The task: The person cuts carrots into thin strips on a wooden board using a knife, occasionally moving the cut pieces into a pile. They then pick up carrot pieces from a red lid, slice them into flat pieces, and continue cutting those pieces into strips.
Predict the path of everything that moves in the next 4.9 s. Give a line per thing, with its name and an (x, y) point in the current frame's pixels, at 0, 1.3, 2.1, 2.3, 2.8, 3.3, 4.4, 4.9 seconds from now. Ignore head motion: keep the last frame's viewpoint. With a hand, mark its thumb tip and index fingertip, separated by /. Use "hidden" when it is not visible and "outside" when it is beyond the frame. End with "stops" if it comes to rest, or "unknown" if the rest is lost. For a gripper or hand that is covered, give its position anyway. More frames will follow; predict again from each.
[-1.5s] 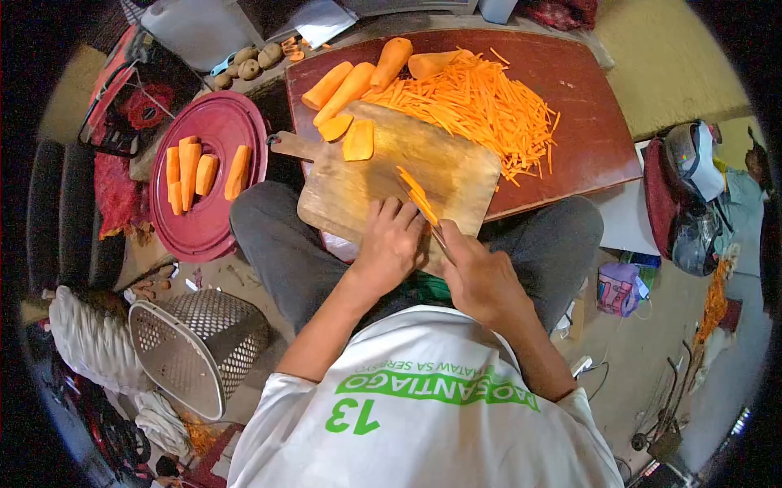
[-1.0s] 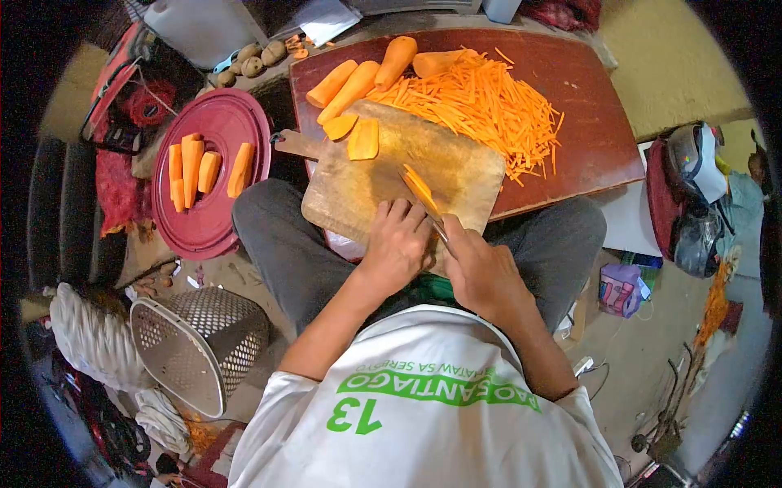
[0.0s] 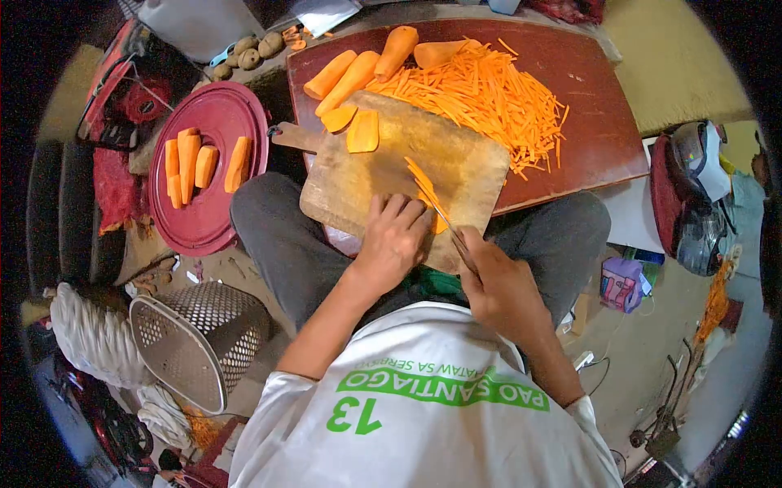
large knife with striped blade and wooden handle: (450, 227) (447, 227) (440, 217) (438, 226) (433, 211) (430, 205) (445, 231) (439, 223)
right hand: (463, 268)/(462, 228) (467, 273)/(464, 239) (462, 260)/(459, 224) (456, 263)/(452, 230) (453, 250)/(450, 218) (450, 243)/(449, 209) (471, 278)/(470, 241) (468, 266)/(465, 231)

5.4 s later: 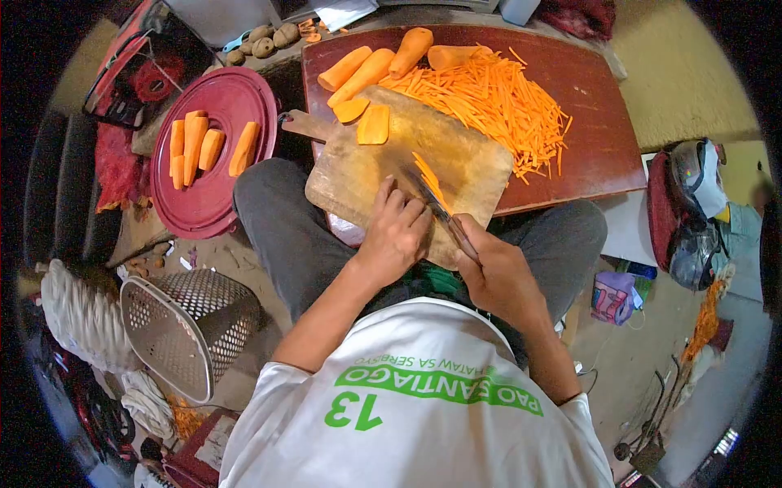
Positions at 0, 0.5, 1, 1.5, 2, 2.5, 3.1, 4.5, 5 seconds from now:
large knife with striped blade and wooden handle: (440, 212) (445, 186) (450, 219) (486, 103) (513, 125) (521, 137) (509, 131) (490, 131) (486, 142)
partly cut carrot slice: (431, 212) (430, 200) (401, 171) (414, 180) hidden hidden hidden hidden hidden
rectangular carrot slice: (374, 123) (374, 123) (374, 123) (374, 123) (374, 123) (374, 123) (374, 123) (383, 125) (428, 160)
small bunch of carrot strips: (429, 177) (429, 177) (431, 179) (482, 89) hidden hidden hidden hidden hidden
left hand: (424, 234)/(429, 214) (423, 226)/(431, 208) (397, 195)/(401, 174) (414, 198)/(413, 189) (477, 111)/(470, 80) (496, 109)/(491, 77) (451, 87)/(446, 63) (383, 145)/(387, 104) (442, 179)/(423, 149)
right hand: (461, 253)/(457, 217) (468, 227)/(467, 192) (480, 261)/(475, 227) (508, 139)/(504, 107) (522, 165)/(509, 129) (516, 166)/(507, 140) (518, 165)/(503, 136) (513, 166)/(506, 136) (499, 171)/(502, 135)

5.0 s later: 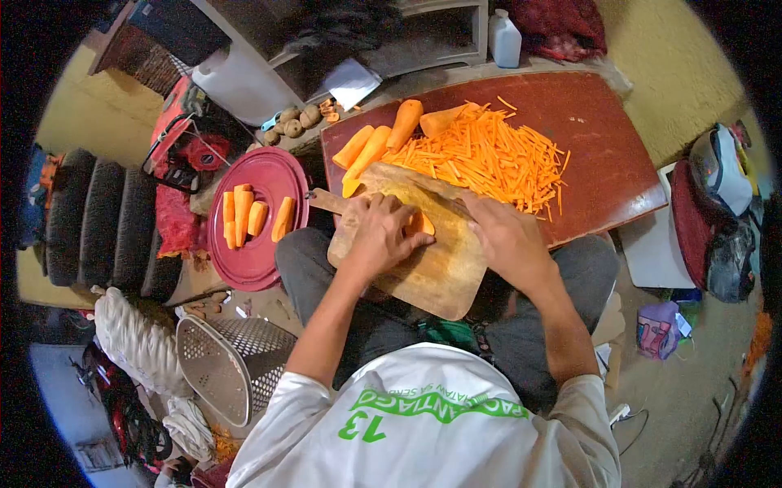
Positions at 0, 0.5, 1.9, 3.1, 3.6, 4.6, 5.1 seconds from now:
large knife with striped blade and wooden handle: (455, 203) (438, 250) (430, 263) (408, 241) (410, 250) (405, 256) (403, 257)
rectangular carrot slice: (419, 224) (422, 230) (406, 237) (404, 239) (404, 242) (407, 254) (409, 257)
left hand: (430, 239)/(413, 215) (430, 250)/(414, 225) (408, 259)/(409, 240) (404, 264)/(407, 247) (402, 271)/(407, 253) stops
right hand: (473, 227)/(468, 194) (450, 279)/(450, 245) (441, 296)/(440, 260) (421, 267)/(414, 236) (428, 281)/(426, 255) (423, 287)/(420, 259) (415, 285)/(413, 257)

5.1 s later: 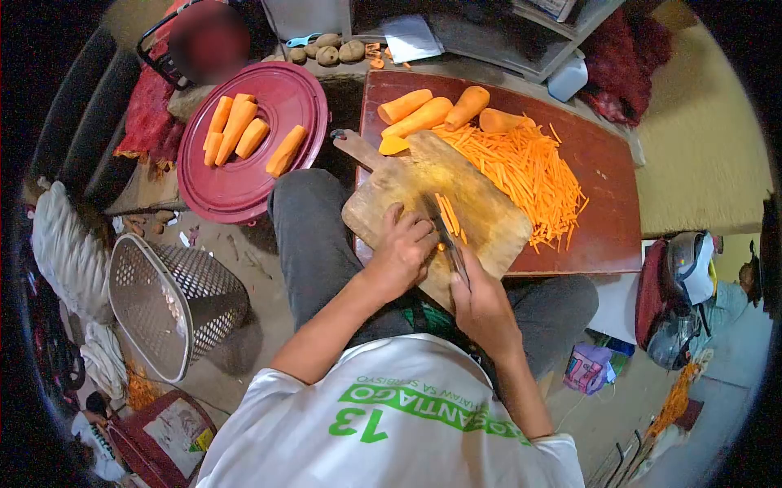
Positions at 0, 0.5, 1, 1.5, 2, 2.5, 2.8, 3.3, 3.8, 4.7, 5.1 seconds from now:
large knife with striped blade and wooden handle: (448, 245) (445, 237) (446, 241) (444, 235) (470, 259) (477, 233) (521, 191) (480, 231) (475, 261) (479, 250) (473, 271)
rounded carrot slice: (393, 144) (393, 144) (393, 144) (393, 144) (393, 144) (399, 145) (408, 154) (435, 203) (443, 227) (447, 220) (437, 238)
small bunch of carrot strips: (450, 216) (450, 216) (450, 216) (450, 216) (450, 216) (469, 206) (524, 181) hidden hidden hidden hidden
left hand: (425, 256)/(436, 240) (426, 257)/(431, 244) (426, 260)/(431, 248) (425, 260)/(431, 247) (420, 228)/(421, 220) (405, 159)/(401, 140) (407, 160)/(409, 150) (432, 233)/(433, 213) (426, 253)/(439, 232) (439, 227)/(441, 208) (420, 261)/(438, 241)
right hand: (455, 278)/(458, 248) (458, 277)/(460, 243) (458, 280)/(462, 248) (457, 275)/(461, 242) (488, 296)/(488, 272) (497, 265)/(496, 233) (532, 220)/(532, 196) (495, 264)/(494, 236) (486, 295)/(485, 267) (490, 285)/(491, 258) (486, 308)/(487, 280)

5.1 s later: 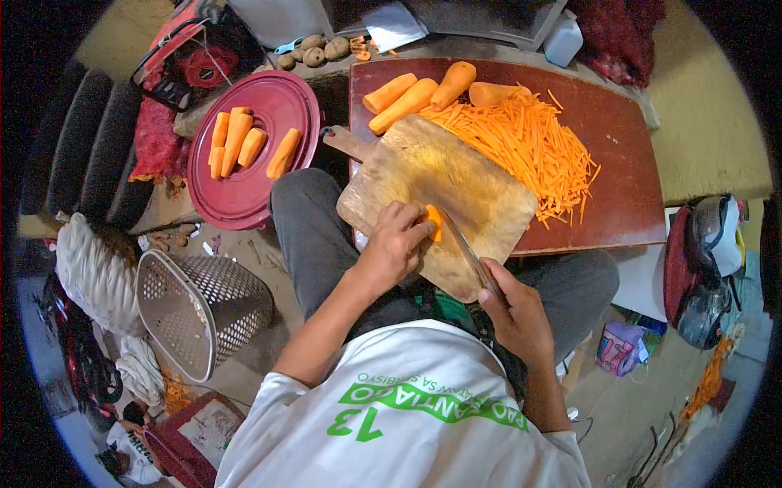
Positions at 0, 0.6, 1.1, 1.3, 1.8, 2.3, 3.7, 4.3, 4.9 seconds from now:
large knife with striped blade and wooden handle: (468, 253) (444, 232) (446, 234) (439, 228) (431, 217) (437, 233) (427, 223) (422, 217) (455, 218)
left hand: (417, 247)/(431, 225) (426, 245)/(434, 224) (422, 240)/(431, 221) (424, 241)/(432, 222) (420, 242)/(426, 222) (416, 245)/(423, 221) (411, 247)/(420, 220) (411, 245)/(417, 223) (408, 227)/(411, 218)
right hand: (483, 292)/(485, 261) (454, 265)/(454, 233) (455, 266)/(455, 238) (448, 259)/(449, 234) (443, 251)/(444, 228) (448, 265)/(448, 238) (442, 258)/(440, 238) (441, 250)/(440, 225) (473, 240)/(466, 221)

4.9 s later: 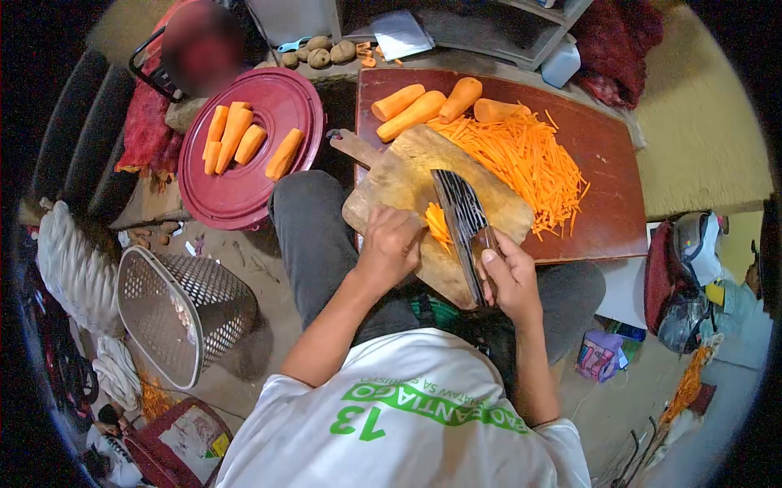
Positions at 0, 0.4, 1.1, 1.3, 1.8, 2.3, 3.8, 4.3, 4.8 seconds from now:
large knife with striped blade and wooden handle: (464, 228) (466, 219) (470, 265) (466, 267) (500, 247) (459, 255) (568, 182) (575, 181) (563, 183)
small bunch of short carrot strips: (437, 224) (442, 227) (445, 221) (442, 216) (442, 230) (436, 228) (544, 172) hidden hidden
left hand: (415, 235)/(420, 226) (433, 236)/(428, 223) (453, 245)/(454, 196) (446, 220)/(451, 188) (418, 249)/(421, 220) (425, 241)/(431, 222) (530, 183)/(554, 169) (443, 126)/(454, 108) (253, 148)/(251, 128)
right hand: (482, 250)/(474, 231) (479, 258)/(475, 234) (461, 301)/(452, 274) (463, 307)/(454, 278) (522, 264)/(512, 246) (481, 269)/(474, 279) (579, 198)/(573, 182) (589, 196)/(588, 179) (578, 197)/(572, 184)

